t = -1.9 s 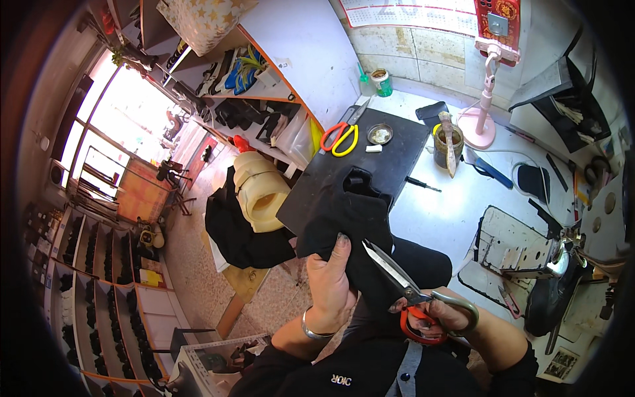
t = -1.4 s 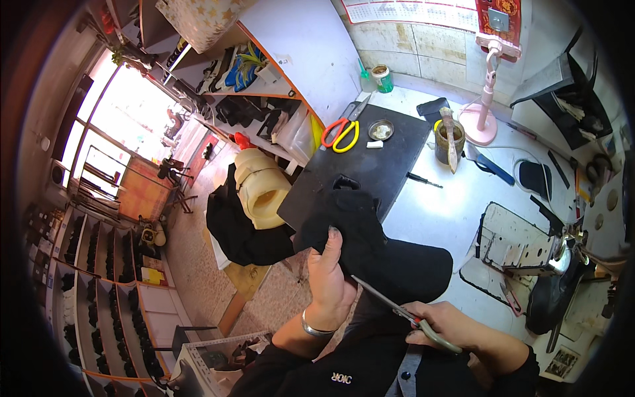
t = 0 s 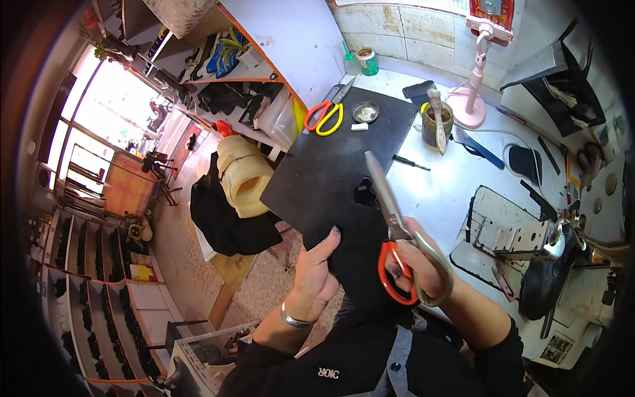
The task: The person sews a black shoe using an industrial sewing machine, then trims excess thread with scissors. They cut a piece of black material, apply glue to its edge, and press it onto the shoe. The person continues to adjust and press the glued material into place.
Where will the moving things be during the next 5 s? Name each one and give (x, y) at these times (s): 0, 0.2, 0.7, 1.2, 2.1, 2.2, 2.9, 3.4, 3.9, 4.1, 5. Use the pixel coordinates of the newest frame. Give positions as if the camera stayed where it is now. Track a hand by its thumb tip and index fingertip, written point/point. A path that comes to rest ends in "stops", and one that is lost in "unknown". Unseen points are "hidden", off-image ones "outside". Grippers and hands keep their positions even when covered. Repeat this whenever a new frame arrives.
black shoe upper: (361, 253) (356, 247) (357, 248) (354, 248) (354, 249) (348, 252) (363, 256) (367, 249) (352, 228) (354, 234) (348, 238)
large shears with red and grey handles: (399, 233) (413, 266) (409, 273) (412, 274) (420, 278) (418, 280) (407, 276) (404, 279) (375, 314) (394, 288) (409, 285)
left hand: (331, 230)/(339, 211) (323, 224)/(336, 208) (320, 223)/(338, 205) (329, 229)/(336, 204) (286, 236)/(326, 206) (293, 232)/(329, 206) (329, 241)/(346, 220) (328, 244)/(338, 217) (315, 234)/(316, 208) (297, 230)/(314, 209) (285, 218)/(315, 200)
right hand: (399, 245)/(389, 238) (428, 270)/(395, 272) (430, 268)/(386, 292) (433, 276)/(396, 292) (427, 292)/(408, 289) (425, 294)/(408, 292) (431, 274)/(388, 294) (425, 287)/(387, 296) (375, 334)/(378, 309) (395, 321)/(383, 301) (419, 302)/(399, 295)

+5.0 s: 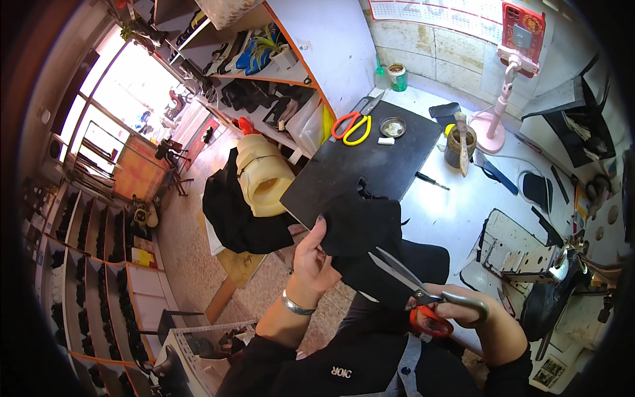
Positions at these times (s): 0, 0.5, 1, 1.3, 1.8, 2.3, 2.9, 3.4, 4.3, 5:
black shoe upper: (372, 246) (378, 229) (370, 232) (366, 235) (369, 236) (372, 229) stops
large shears with red and grey handles: (424, 296) (413, 260) (426, 274) (418, 282) (411, 263) (416, 250) (413, 243) (415, 248) (418, 247) (424, 251)
left hand: (313, 221)/(344, 207) (367, 242)/(361, 189) (349, 201)/(364, 195) (343, 200)/(363, 198) (345, 200)/(366, 202) (349, 191)/(369, 193) (352, 190)/(373, 192) (354, 191)/(375, 193) (352, 200)/(371, 200) (348, 186)/(369, 191)
right hand: (433, 313)/(412, 305) (409, 276)/(404, 272) (432, 287)/(415, 280) (429, 290)/(409, 293) (424, 263)/(396, 272) (429, 247)/(407, 262) (420, 241)/(413, 261) (418, 249)/(408, 259) (428, 248)/(415, 263) (417, 268)/(423, 262)

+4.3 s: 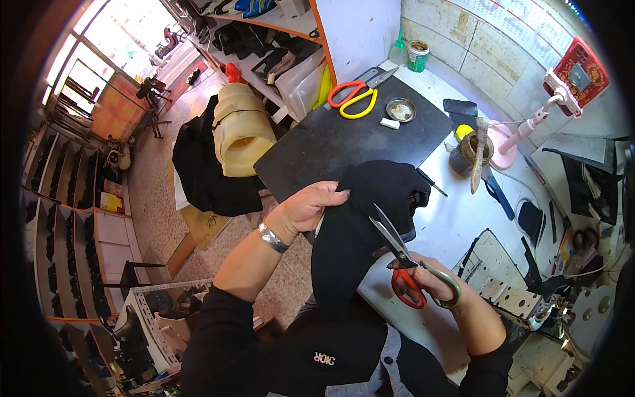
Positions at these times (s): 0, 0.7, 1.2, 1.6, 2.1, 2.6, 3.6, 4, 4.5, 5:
black shoe upper: (357, 226) (358, 227) (360, 230) (358, 230) (359, 235) (360, 235) (375, 230) (333, 205) (397, 204) (403, 209)
large shears with red and grey handles: (406, 260) (410, 264) (405, 260) (404, 262) (400, 259) (399, 259) (374, 295) (390, 294) (401, 285) (410, 300)
left hand: (340, 190)/(362, 193) (338, 171)/(363, 183) (338, 169)/(361, 180) (333, 160)/(370, 181) (330, 154)/(370, 203) (324, 153)/(354, 214) (365, 210)/(364, 198) (273, 192)/(261, 206) (344, 250)/(348, 232) (355, 254)/(361, 233)
right hand: (418, 268)/(397, 273) (400, 285)/(405, 273) (399, 276)/(401, 272) (394, 280)/(400, 271) (388, 277)/(393, 269) (386, 277)/(392, 270) (370, 308)/(377, 274) (370, 322)/(385, 281) (384, 296)/(390, 281) (392, 325)/(407, 292)

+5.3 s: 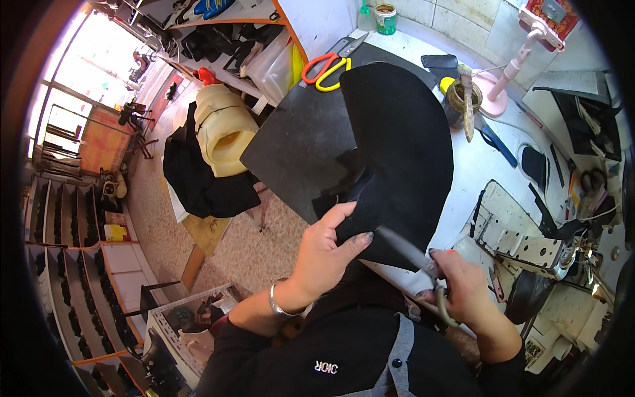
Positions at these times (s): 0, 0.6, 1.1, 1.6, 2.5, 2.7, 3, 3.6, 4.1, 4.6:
black shoe upper: (399, 167) (393, 178) (372, 185) (373, 188) (373, 185) (369, 187) (366, 187) (338, 185) (349, 186) (352, 187)
large shears with red and grey handles: (432, 270) (449, 227) (429, 206) (426, 207) (444, 218) (441, 219) (439, 218) (444, 192) (430, 190) (432, 183)
left hand: (371, 237)/(367, 208) (365, 244)/(362, 212) (347, 227)/(368, 218) (360, 225)/(369, 233) (373, 238)/(375, 225) (371, 241)/(374, 215) (368, 248)/(368, 209) (345, 245)/(334, 212) (305, 224)/(299, 211) (328, 222)/(338, 209)
right hand: (415, 295)/(431, 254) (426, 255)/(443, 223) (404, 238)/(413, 205) (404, 234)/(410, 206) (425, 251)/(431, 221) (421, 250)/(427, 221) (418, 247)/(425, 217) (416, 223)/(425, 189) (414, 207)/(418, 191) (418, 194)/(420, 182)

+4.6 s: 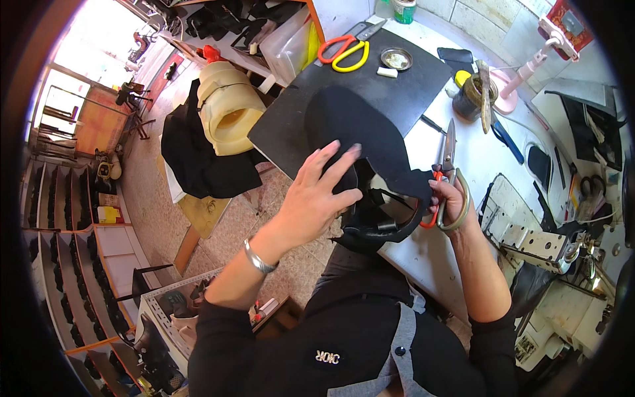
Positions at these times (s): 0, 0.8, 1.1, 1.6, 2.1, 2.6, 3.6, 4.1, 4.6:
black shoe upper: (367, 169) (367, 218) (367, 217) (372, 221) (398, 247) (397, 247) (402, 233) (422, 211) (415, 209)
large shears with red and grey handles: (446, 171) (447, 200) (459, 219) (455, 214) (461, 215) stops
left hand: (343, 203)/(356, 190) (368, 201)/(370, 180) (360, 194)/(363, 176) (374, 197)/(372, 185) (397, 245)/(392, 228) (400, 230)/(400, 220) (411, 197)/(414, 200) (410, 199)/(407, 181) (382, 190)/(397, 172)
right hand: (431, 181)/(432, 170) (431, 212)/(436, 196) (442, 236)/(452, 217) (456, 238)/(465, 210) (452, 228)/(454, 203) (445, 208)/(452, 197) (419, 248)/(420, 244) (436, 225)/(481, 200) (423, 211)/(419, 203)

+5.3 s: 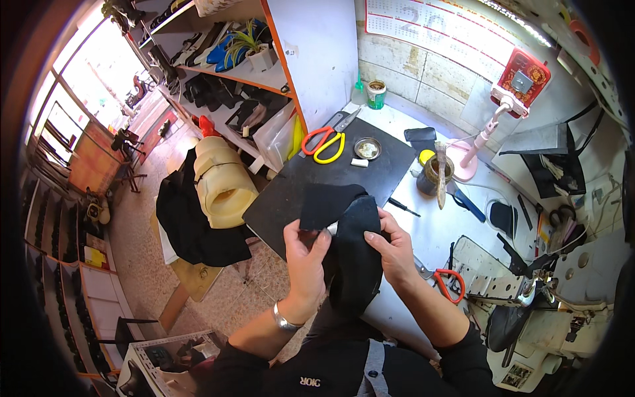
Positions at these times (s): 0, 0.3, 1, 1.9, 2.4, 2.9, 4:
black shoe upper: (352, 238) (351, 238) (361, 242) (370, 246) (373, 251) (377, 256) (377, 263)
wooden glue brush: (442, 174) (442, 174) (471, 140) (462, 169) (451, 198) (405, 247) (413, 258)
left hand: (323, 228)/(314, 216) (320, 223)/(318, 231) (346, 217)/(344, 230) (347, 221)/(355, 231) (352, 222)/(359, 232) (352, 221)/(355, 239) (344, 216)/(337, 257)
right hand: (365, 236)/(366, 235) (375, 239)/(379, 230) (477, 149)/(475, 144) (470, 156)/(467, 168) (493, 182)/(483, 191) (429, 252)/(428, 254) (431, 254)/(431, 259)

